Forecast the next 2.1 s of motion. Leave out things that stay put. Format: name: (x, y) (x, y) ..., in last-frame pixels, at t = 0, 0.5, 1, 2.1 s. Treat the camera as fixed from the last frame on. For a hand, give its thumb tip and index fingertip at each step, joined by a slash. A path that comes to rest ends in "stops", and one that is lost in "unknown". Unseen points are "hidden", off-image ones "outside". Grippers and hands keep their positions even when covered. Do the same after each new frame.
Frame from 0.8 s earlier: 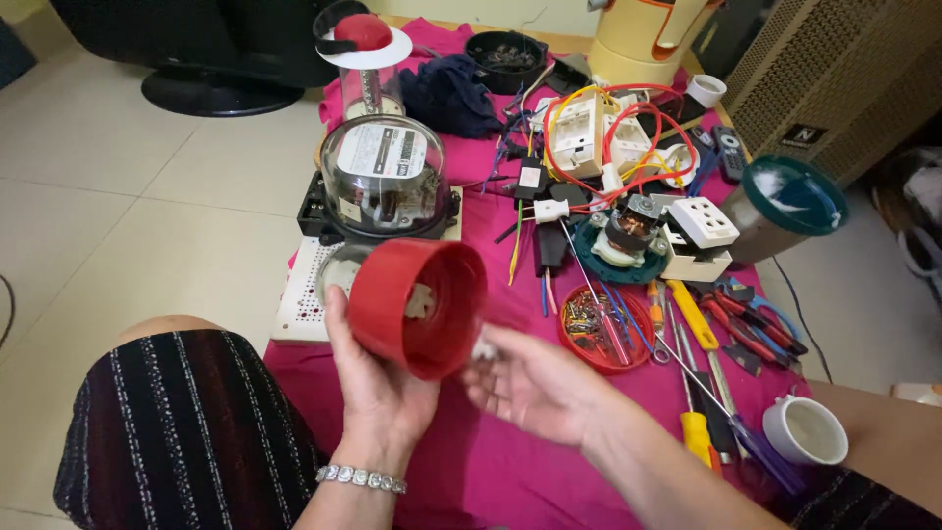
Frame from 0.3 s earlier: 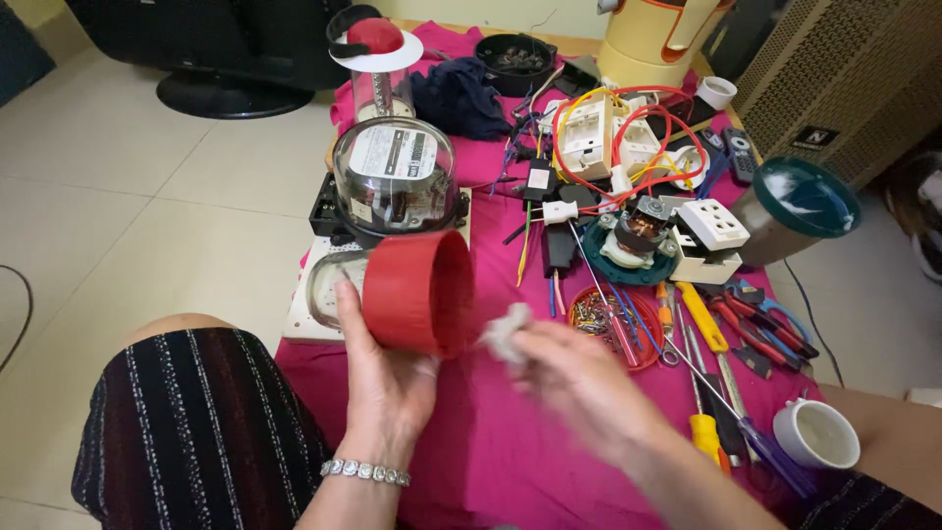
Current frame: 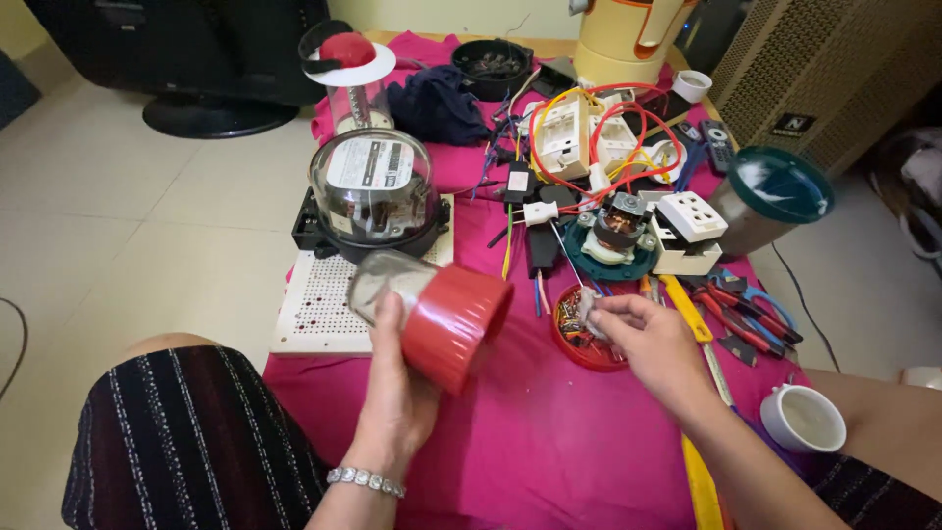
clear blender jar with red base: (431, 314) (451, 319) (498, 324) (454, 335)
small crumpled whitish cleaning wad: (590, 308) (536, 340) hidden hidden
left hand: (384, 300)/(423, 283) (433, 307)/(396, 274) (468, 303)/(449, 268) (367, 289)/(401, 279)
right hand: (599, 319)/(594, 312) (563, 307)/(547, 319) (588, 286)/(503, 314) (519, 319)/(528, 244)

